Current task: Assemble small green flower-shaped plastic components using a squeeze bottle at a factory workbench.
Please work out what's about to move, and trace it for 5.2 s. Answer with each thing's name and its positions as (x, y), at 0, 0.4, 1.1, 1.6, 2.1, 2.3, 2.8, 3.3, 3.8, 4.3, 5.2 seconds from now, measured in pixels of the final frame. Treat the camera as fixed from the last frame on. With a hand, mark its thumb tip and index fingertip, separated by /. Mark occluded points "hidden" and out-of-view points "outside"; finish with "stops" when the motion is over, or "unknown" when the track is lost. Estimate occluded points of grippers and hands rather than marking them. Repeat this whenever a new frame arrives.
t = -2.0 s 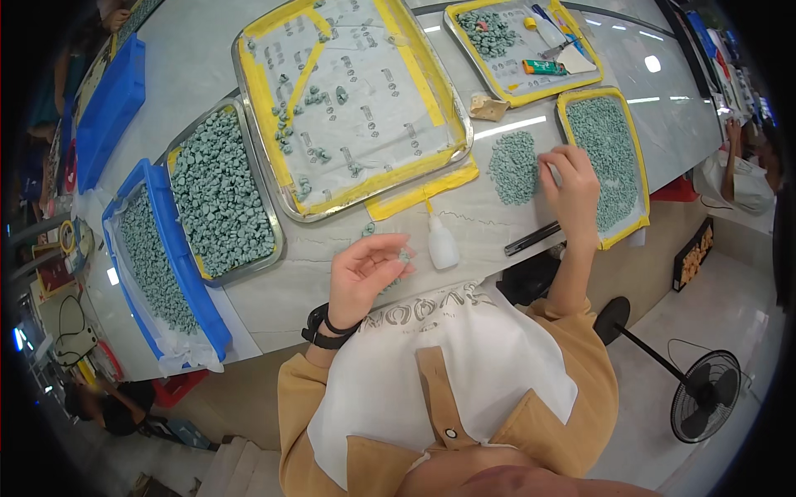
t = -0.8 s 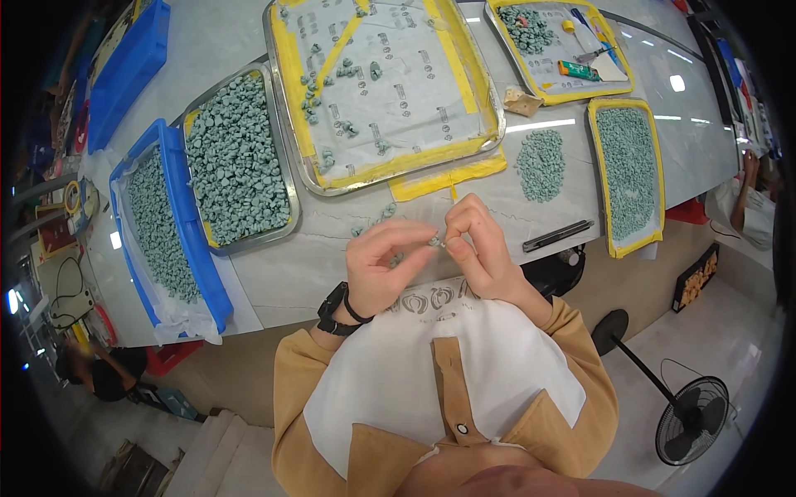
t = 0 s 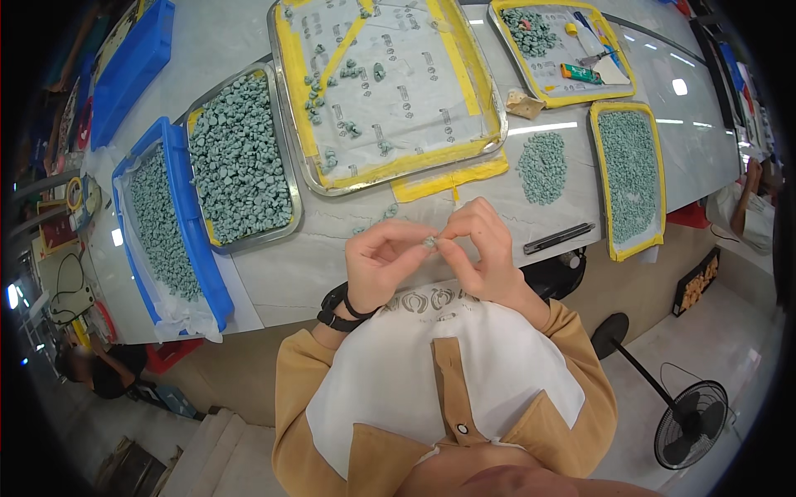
white squeeze glue bottle with yellow nozzle: (456, 206) (456, 206) (456, 206) (456, 206) (456, 206) (456, 206) (461, 239) (474, 267) (503, 267) stops
green plastic flower piece: hidden hidden hidden hidden hidden hidden hidden (431, 248) (421, 232) (429, 236) (429, 237)
left hand: (424, 253)/(426, 231) (416, 246)/(424, 230) (418, 250)/(426, 238) (418, 253)/(428, 236) (416, 247)/(426, 236) (406, 231)/(419, 216) (388, 216)/(399, 200) (420, 254)/(429, 237) (420, 249)/(427, 219) stops
right hand: (442, 240)/(449, 236) (446, 242)/(446, 237) (439, 253)/(440, 245) (443, 249)/(444, 240) (445, 245)/(442, 238) (438, 237)/(437, 226) (465, 264)/(450, 221) (434, 261)/(458, 240) (468, 289)/(470, 234) (490, 285)/(460, 251) (478, 277)/(457, 253)

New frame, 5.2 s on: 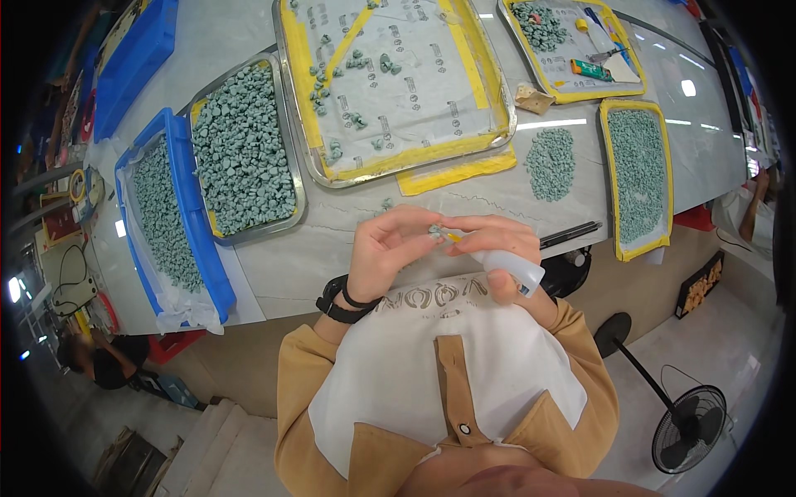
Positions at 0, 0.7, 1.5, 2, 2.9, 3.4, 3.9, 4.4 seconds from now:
white squeeze glue bottle with yellow nozzle: (507, 267) (506, 266) (469, 219) stops
green plastic flower piece: (435, 231) (434, 230) (427, 236) (428, 235) (447, 250) (446, 243) stops
left hand: (425, 241)/(434, 217) (424, 239)/(433, 216) (418, 246)/(426, 224) (416, 244)/(426, 222) (438, 258)/(457, 237) (437, 253)/(449, 228) (434, 252)/(441, 231) (431, 247)/(439, 231)
right hand: (484, 273)/(463, 248) (481, 273)/(461, 248) (479, 209)/(462, 194) (582, 166)/(582, 159) (465, 244)/(460, 232) (469, 249)/(466, 239) (459, 251)/(459, 244) (470, 255)/(453, 240)

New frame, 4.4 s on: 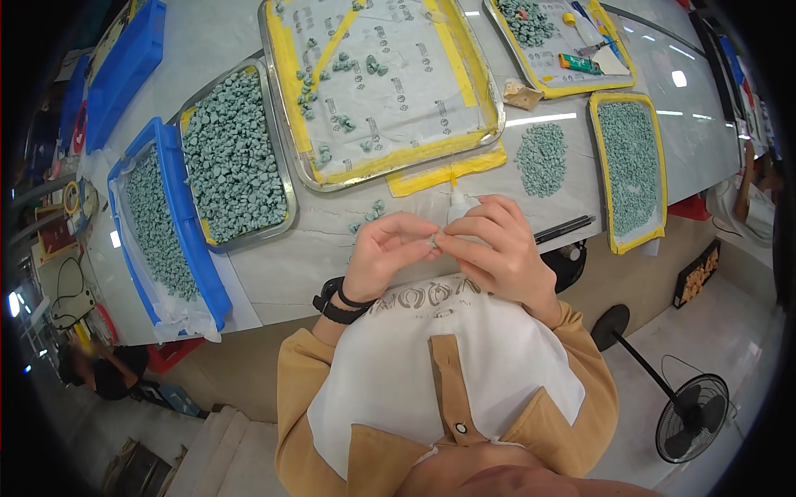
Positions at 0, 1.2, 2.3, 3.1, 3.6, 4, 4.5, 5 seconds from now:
white squeeze glue bottle with yellow nozzle: (459, 209) (459, 209) (466, 248) (515, 286) (499, 284) (498, 283) (501, 282) (459, 228)
green plastic flower piece: (434, 242) hidden (405, 126) stops
left hand: (424, 248)/(431, 232) (395, 200)/(397, 170) (379, 215)/(377, 200) (419, 236)/(428, 211) (422, 244)/(424, 219) (425, 250)/(429, 224) (422, 250)/(425, 225) (403, 234)/(400, 212)
right hand: (463, 255)/(445, 240) (466, 226)/(466, 197) (454, 271)/(455, 227) (502, 313)/(469, 264) (466, 296)/(452, 259) (464, 294)/(449, 259) (467, 294)/(452, 257) (468, 221)/(448, 202)

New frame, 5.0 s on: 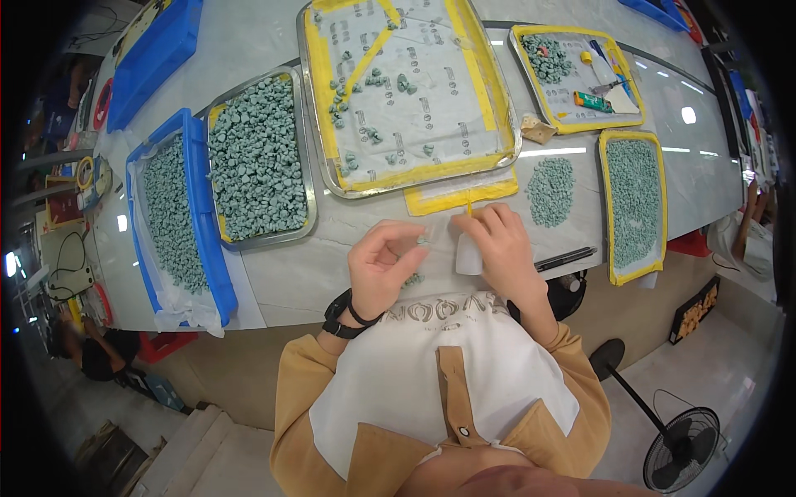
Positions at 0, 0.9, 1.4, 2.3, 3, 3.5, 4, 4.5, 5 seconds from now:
white squeeze glue bottle with yellow nozzle: (469, 250) (462, 228) (462, 228) (462, 228) (462, 228) (462, 228) (462, 228) (462, 228) (464, 242)
green plastic flower piece: (423, 240) (438, 250) (453, 273) (446, 259) (437, 276) (427, 319) (425, 313) hidden hidden
tiny green plastic bud: hidden (562, 205) (456, 255) (450, 257) (440, 275) (429, 318) hidden hidden hidden
left hand: (417, 251)/(417, 230) (431, 263)/(439, 237) (443, 286)/(459, 251) (436, 270)/(444, 250) (424, 284)/(430, 269) (421, 325)/(424, 313) (418, 313)/(426, 306) (384, 202)/(387, 177) (369, 233)/(376, 224)
right hand: (478, 244)/(462, 224) (561, 215)/(567, 210) (460, 261)/(467, 251) (453, 264)/(460, 258) (445, 280)/(451, 271) (439, 325)/(437, 325) (440, 317)/(437, 314) (487, 297)/(498, 270) (460, 275)/(453, 239)

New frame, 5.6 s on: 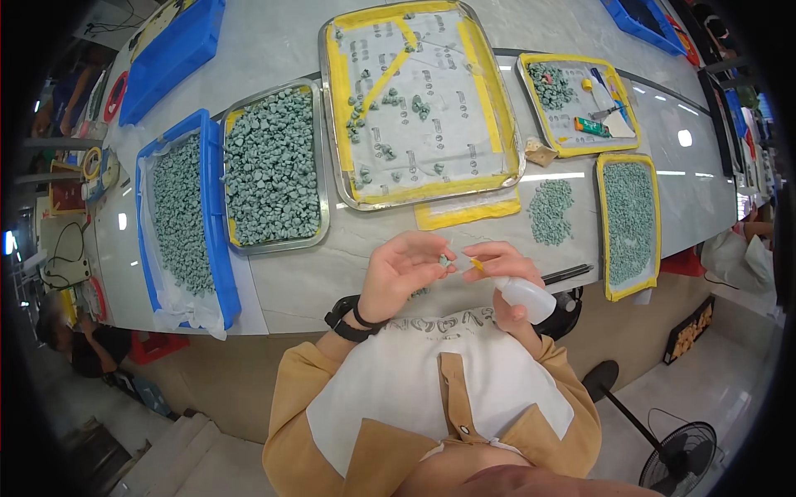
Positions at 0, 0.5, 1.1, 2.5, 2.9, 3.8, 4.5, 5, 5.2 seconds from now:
white squeeze glue bottle with yellow nozzle: (522, 296) (507, 297) (503, 295) (471, 250) stops
left hand: (435, 268)/(443, 242) (430, 265)/(440, 247) (430, 264)/(441, 246) (423, 266)/(434, 250) (427, 269)/(438, 254) (440, 273)/(453, 257) stops
right hand: (515, 314)/(488, 261) (495, 298)/(467, 275) (482, 289)/(464, 275) (574, 243)/(578, 243) (581, 236)/(586, 229) (476, 281)/(474, 273) (467, 278)/(465, 272) stops

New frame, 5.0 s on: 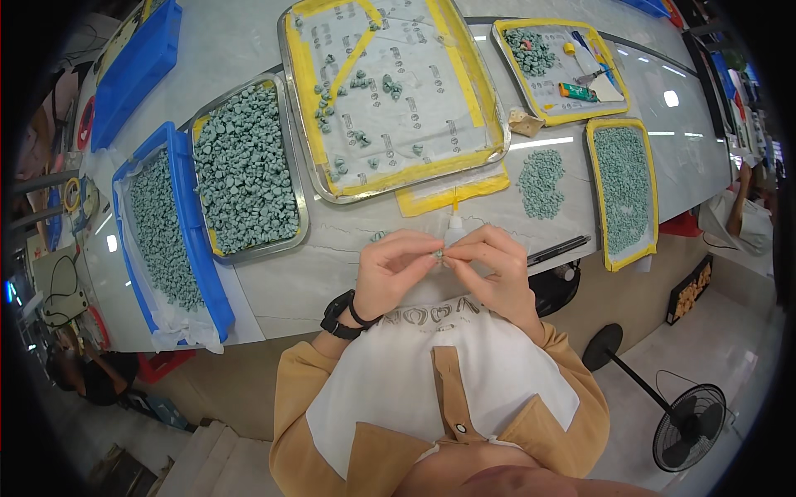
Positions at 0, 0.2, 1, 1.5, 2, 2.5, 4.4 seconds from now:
green plastic flower piece: (439, 255) (440, 255) (439, 258) (444, 262) (439, 258) hidden (410, 268)
left hand: (429, 261)/(439, 244) (429, 262)/(439, 243) (430, 265)/(440, 247) (429, 261)/(441, 245) (428, 263)/(439, 246) (427, 269)/(439, 254) (397, 271)/(408, 255)

